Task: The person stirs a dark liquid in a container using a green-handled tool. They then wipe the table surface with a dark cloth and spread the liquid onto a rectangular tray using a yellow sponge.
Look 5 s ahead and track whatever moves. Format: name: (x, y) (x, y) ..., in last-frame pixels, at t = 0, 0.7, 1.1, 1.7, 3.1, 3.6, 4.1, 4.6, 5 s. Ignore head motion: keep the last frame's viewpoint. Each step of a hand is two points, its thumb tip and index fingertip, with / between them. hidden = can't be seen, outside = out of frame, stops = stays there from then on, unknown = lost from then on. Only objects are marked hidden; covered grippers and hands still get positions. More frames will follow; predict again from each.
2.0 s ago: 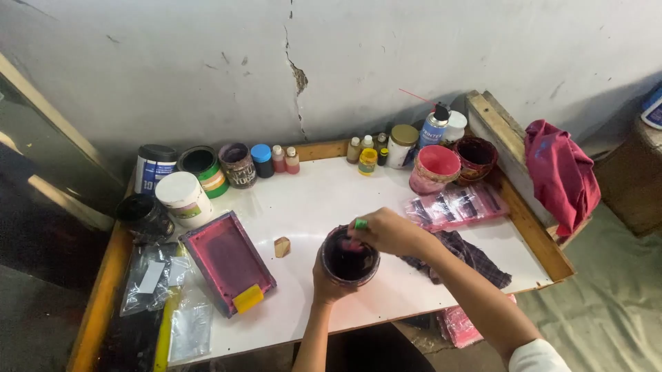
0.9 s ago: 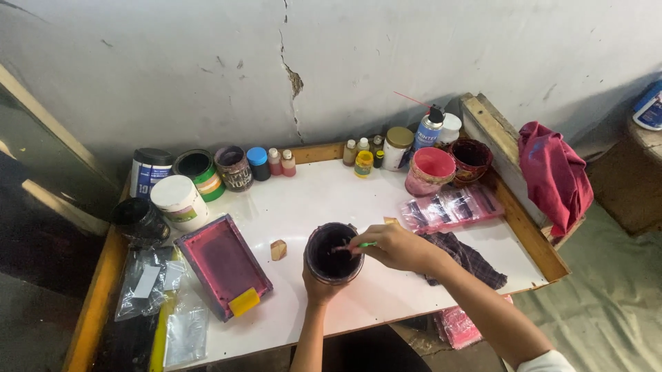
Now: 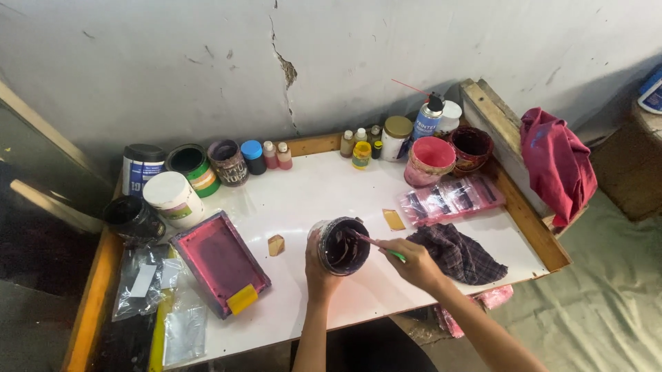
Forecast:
white ink-stained container: (339, 245) (340, 246) (342, 247) (342, 249) (345, 251) (343, 250) (345, 250) (346, 252) (348, 255)
green-handled spatula: (372, 242) (377, 265) (387, 257) (377, 278) (372, 270) (372, 270) (381, 267) (376, 264) (376, 248)
left hand: (346, 249)/(319, 235) (344, 249)/(323, 239) (351, 255)/(326, 241) (344, 253)/(324, 241) (355, 258)/(325, 241) (358, 261)/(324, 242) (348, 253)/(327, 242) (354, 260)/(329, 243) (351, 259)/(335, 242)
right hand: (381, 253)/(376, 245) (395, 276)/(391, 263) (403, 273)/(399, 260) (397, 282)/(389, 279) (384, 281)/(376, 269) (384, 286)/(377, 270) (395, 285)/(390, 270) (396, 286)/(385, 277) (391, 263)/(381, 257)

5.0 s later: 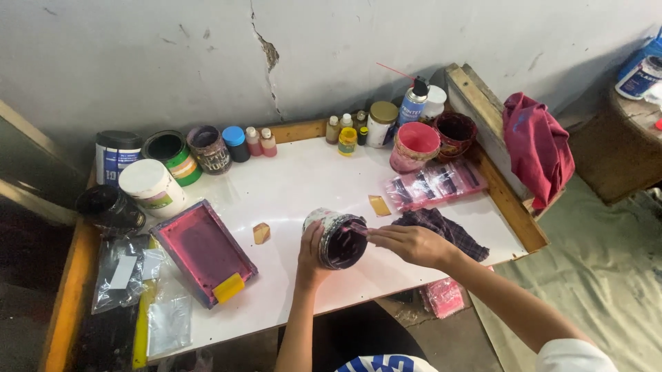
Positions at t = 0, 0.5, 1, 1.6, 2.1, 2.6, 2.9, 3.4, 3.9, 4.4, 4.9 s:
green-handled spatula: (363, 231) (373, 237) (359, 255) (380, 237) (366, 257) (346, 263) (356, 264) (374, 243) (358, 260) (338, 259) (336, 259)
left hand: (339, 243)/(323, 227) (336, 241)/(320, 224) (345, 242)/(314, 224) (337, 240)/(320, 225) (333, 238)/(312, 225) (349, 257)/(304, 224) (352, 260)/(316, 227) (344, 251)/(327, 231) (351, 258)/(311, 226) (346, 254)/(309, 228) (347, 263)/(311, 228)
right hand: (378, 245)/(368, 240) (387, 250)/(380, 240) (379, 275)/(369, 260) (396, 251)/(388, 240) (382, 262)/(379, 256) (359, 277)/(355, 258) (371, 277)/(360, 267) (391, 260)/(385, 252) (373, 267)/(368, 258) (344, 279)/(340, 265) (354, 278)/(339, 271)

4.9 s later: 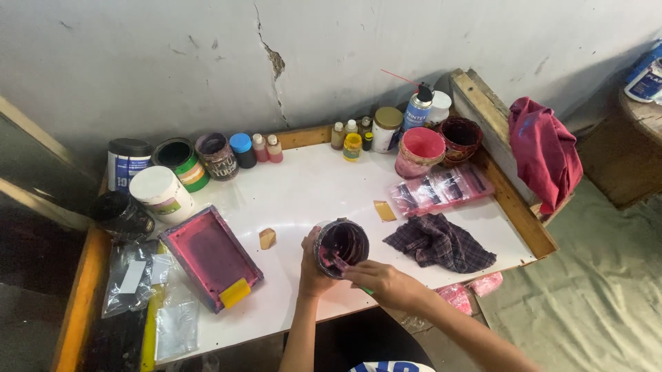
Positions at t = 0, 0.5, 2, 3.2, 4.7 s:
white ink-stained container: (340, 247) (343, 250) (343, 249) (342, 245) (329, 240)
green-handled spatula: (339, 265) (345, 259) (356, 260) (364, 265) (372, 246)
left hand: (351, 269)/(315, 234) (350, 266)/(323, 232) (354, 270)/(321, 234) (355, 264)/(318, 232) (347, 257)/(304, 226)
right hand: (357, 284)/(343, 277) (358, 279)/(348, 274) (383, 279)/(361, 273) (383, 269)/(377, 263) (402, 265)/(393, 252)

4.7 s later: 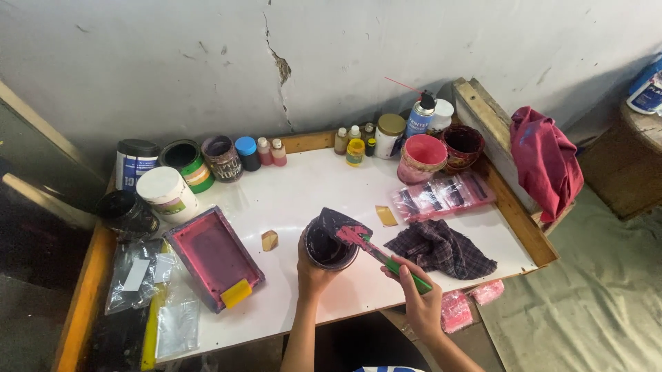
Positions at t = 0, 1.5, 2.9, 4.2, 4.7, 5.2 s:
white ink-stained container: (330, 244) (340, 248) (343, 262) (335, 248) (338, 248) (341, 251)
green-handled spatula: (372, 250) (366, 270) (332, 238) (344, 247) (347, 253) (355, 252)
left hand: (348, 262)/(306, 229) (355, 270)/(312, 233) (355, 288)/(325, 238) (352, 266)/(311, 232) (353, 268)/(315, 235) (355, 266)/(321, 236)
right hand: (402, 270)/(393, 257) (382, 279)/(376, 269) (326, 231)/(324, 233) (360, 260)/(347, 255) (366, 267)/(352, 264) (374, 269)/(359, 269)

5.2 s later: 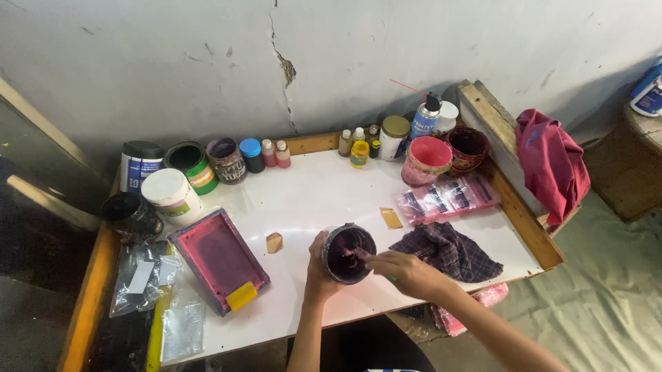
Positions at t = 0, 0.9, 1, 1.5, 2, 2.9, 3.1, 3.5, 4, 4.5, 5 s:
white ink-stained container: (346, 253) (349, 256) (348, 254) (345, 252) (337, 247) (329, 244) (329, 245) (329, 244) (333, 243) (346, 252) (345, 252)
green-handled spatula: (362, 254) (377, 249) (378, 254) (369, 280) (356, 267) (371, 250) (371, 250) (372, 247) (365, 262) (383, 257) (377, 275)
left hand: (360, 268)/(327, 238) (354, 266)/(333, 244) (353, 265)/(331, 243) (358, 264)/(332, 246) (354, 260)/(312, 240) (350, 259)/(306, 233) (350, 259)/(306, 234) (350, 258)/(305, 234) (352, 261)/(305, 235) (356, 265)/(330, 244) (352, 260)/(336, 249)
right hand: (381, 272)/(366, 271) (391, 249)/(385, 245) (395, 257)/(388, 252) (387, 287)/(380, 280) (386, 284)/(378, 278) (403, 269)/(395, 261) (404, 269)/(395, 259) (404, 269)/(395, 258) (390, 276)/(382, 268) (393, 274)/(388, 257) (393, 285)/(388, 277)

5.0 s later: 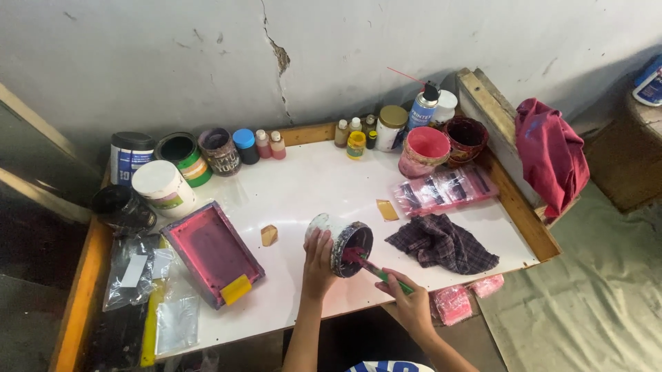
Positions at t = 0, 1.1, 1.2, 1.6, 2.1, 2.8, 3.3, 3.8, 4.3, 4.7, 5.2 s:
white ink-stained container: (340, 245) (327, 242) (325, 240) (326, 238) (322, 239) (319, 236) (321, 235) (324, 236) (321, 234) (330, 242) (335, 243)
green-handled spatula: (372, 269) (374, 253) (372, 256) (366, 274) (370, 258) (373, 261) (363, 262) (351, 274) (367, 259) (353, 258) (365, 268)
left hand: (348, 253)/(332, 242) (336, 248)/(317, 244) (336, 248)/(317, 243) (333, 246)/(323, 238) (334, 246)/(307, 239) (334, 244)/(315, 236) (338, 244)/(311, 233) (338, 245)/(313, 235) (337, 245)/(307, 234) (348, 259)/(302, 232) (350, 258)/(314, 237)
right hand: (389, 278)/(384, 270) (390, 268)/(385, 256) (387, 269)/(384, 258) (392, 283)/(384, 276) (389, 263)/(381, 256) (388, 269)/(384, 260) (385, 267)/(378, 261) (362, 290)/(358, 274) (391, 266)/(383, 259) (372, 282)/(367, 265) (380, 279)/(374, 264)

